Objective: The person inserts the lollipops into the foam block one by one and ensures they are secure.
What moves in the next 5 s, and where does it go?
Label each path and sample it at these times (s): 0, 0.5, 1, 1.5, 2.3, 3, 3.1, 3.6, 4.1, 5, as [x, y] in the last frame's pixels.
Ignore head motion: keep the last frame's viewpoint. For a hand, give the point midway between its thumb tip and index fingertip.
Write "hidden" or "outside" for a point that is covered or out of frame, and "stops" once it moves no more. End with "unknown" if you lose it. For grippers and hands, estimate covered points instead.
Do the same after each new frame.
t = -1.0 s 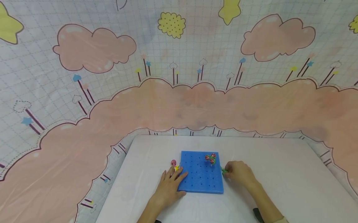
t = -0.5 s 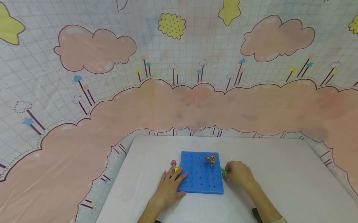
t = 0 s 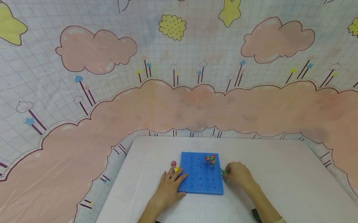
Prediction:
red and green wrapped lollipop: [225, 173] [226, 172] [228, 171] [229, 170] [228, 166] [223, 165] [222, 164] [216, 162] [213, 161] [211, 161]
right hand: [221, 175] [222, 177] [224, 175] [225, 174] [221, 167] [219, 166] [218, 165] [213, 163] [209, 162] [206, 162]

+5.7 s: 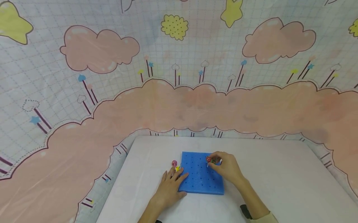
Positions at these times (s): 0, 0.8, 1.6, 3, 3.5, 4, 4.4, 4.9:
red and green wrapped lollipop: hidden hidden hidden [228, 169] [228, 169] [228, 171] [228, 173] [228, 176]
right hand: [205, 162] [204, 163] [204, 162] [216, 166] [220, 169] [221, 173] [222, 174] [223, 178]

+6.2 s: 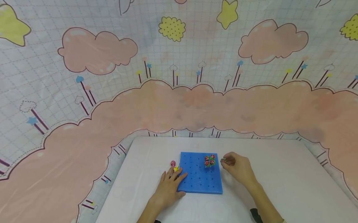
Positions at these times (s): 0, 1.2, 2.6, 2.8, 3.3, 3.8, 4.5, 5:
red and green wrapped lollipop: [225, 162] [214, 163] [214, 165] [214, 166] [215, 167] [215, 170] stops
right hand: [219, 161] [210, 165] [209, 168] [209, 168] [210, 168] [211, 169] [214, 177] [213, 181]

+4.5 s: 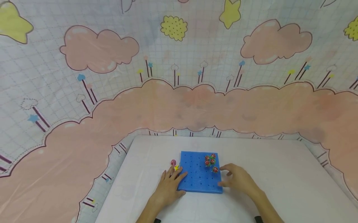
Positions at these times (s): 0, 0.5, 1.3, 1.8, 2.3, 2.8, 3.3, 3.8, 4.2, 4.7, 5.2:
pink and red wrapped lollipop: [173, 162] [173, 162] [173, 162] [173, 162] [174, 161] [173, 160] [173, 155] [179, 151] [184, 151] stops

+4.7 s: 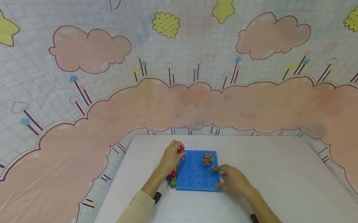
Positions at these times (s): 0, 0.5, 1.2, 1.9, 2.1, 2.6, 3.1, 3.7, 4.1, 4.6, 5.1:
yellow wrapped lollipop: [174, 168] [174, 168] [174, 168] [174, 168] [174, 168] [174, 168] [174, 168] [173, 167] [173, 166] [169, 162] [167, 158]
left hand: [181, 151] [182, 152] [183, 155] [183, 155] [182, 153] [174, 155] [172, 162] [171, 167] [171, 166] [166, 160] [165, 158]

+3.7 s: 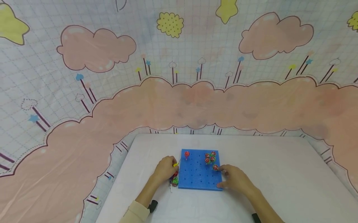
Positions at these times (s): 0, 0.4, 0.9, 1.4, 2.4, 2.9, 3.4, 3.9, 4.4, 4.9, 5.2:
yellow wrapped lollipop: [176, 165] [175, 165] [172, 161] [169, 157] [176, 153] [188, 150] [191, 150] [192, 150] stops
left hand: [173, 166] [173, 165] [169, 159] [168, 156] [175, 154] [186, 151] [189, 150] [190, 151] stops

